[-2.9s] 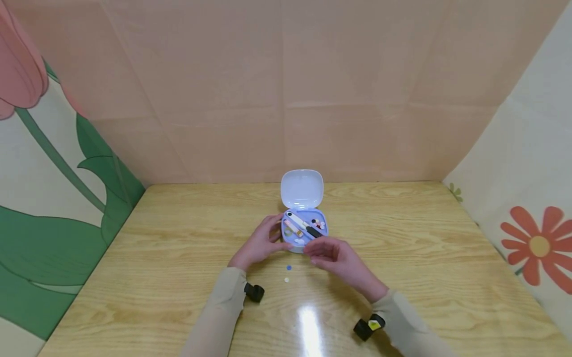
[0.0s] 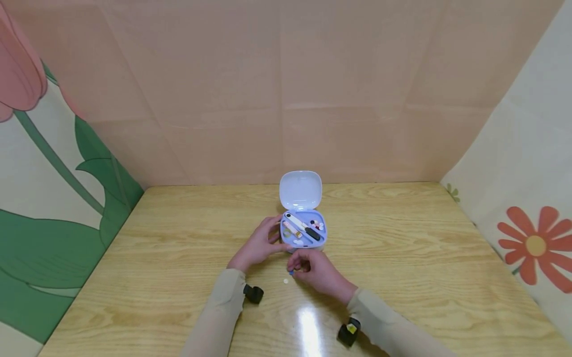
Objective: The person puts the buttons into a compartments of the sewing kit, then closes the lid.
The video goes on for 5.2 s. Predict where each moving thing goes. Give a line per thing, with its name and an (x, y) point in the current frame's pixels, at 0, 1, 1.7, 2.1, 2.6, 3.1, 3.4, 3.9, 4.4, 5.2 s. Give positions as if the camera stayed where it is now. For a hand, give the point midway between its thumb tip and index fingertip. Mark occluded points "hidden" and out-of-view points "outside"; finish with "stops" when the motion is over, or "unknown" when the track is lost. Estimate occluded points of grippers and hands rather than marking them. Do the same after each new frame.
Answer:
small blue button: (291, 273) (292, 272) (291, 271) (292, 270) (300, 264) (310, 255) (316, 246) (322, 228) (321, 221) (317, 220)
right hand: (301, 272) (302, 270) (302, 269) (302, 267) (310, 260) (320, 252) (326, 244) (333, 227) (332, 219) (329, 218)

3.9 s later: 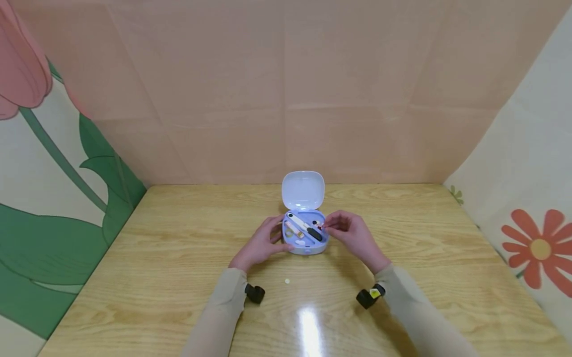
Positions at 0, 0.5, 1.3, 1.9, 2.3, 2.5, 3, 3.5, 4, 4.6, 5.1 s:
right hand: (335, 227) (334, 219) (331, 218) (331, 218) (331, 218) (332, 220) (336, 225) (337, 231) (332, 240) (319, 251) (309, 262)

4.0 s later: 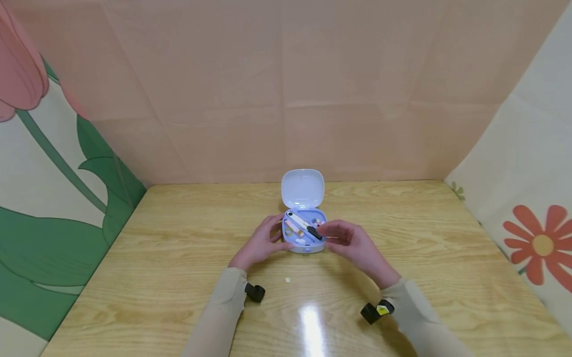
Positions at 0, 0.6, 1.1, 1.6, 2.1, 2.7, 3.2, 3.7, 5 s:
right hand: (332, 239) (319, 250) (309, 261) (302, 272) (300, 275) (300, 277) stops

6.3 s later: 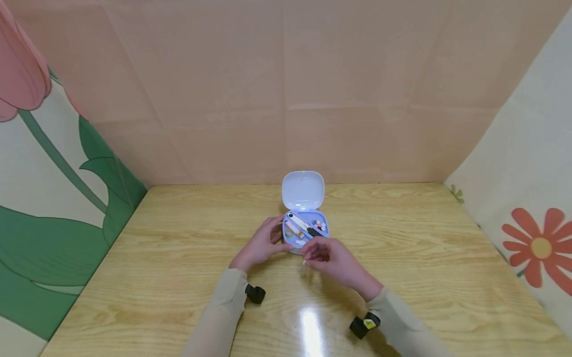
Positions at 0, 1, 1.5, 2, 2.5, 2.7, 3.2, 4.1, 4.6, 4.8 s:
small cream button: (305, 262) (321, 225) stops
right hand: (314, 258) (332, 222) (330, 216) (330, 215) (330, 216) (331, 218) (333, 217) (350, 208) (359, 202) (361, 199)

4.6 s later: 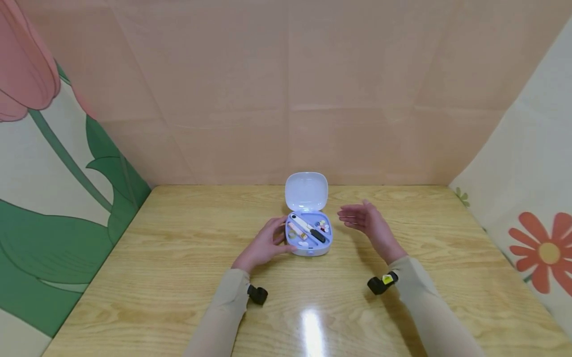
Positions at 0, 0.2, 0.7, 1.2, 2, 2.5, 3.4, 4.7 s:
pale blue sewing kit lid: (307, 191) (307, 191) (307, 191) (307, 191) (307, 193) (308, 195) (310, 204) (310, 228)
right hand: (363, 204) (365, 201) (365, 191) (358, 186) (355, 187) (357, 190) (349, 200) (335, 229)

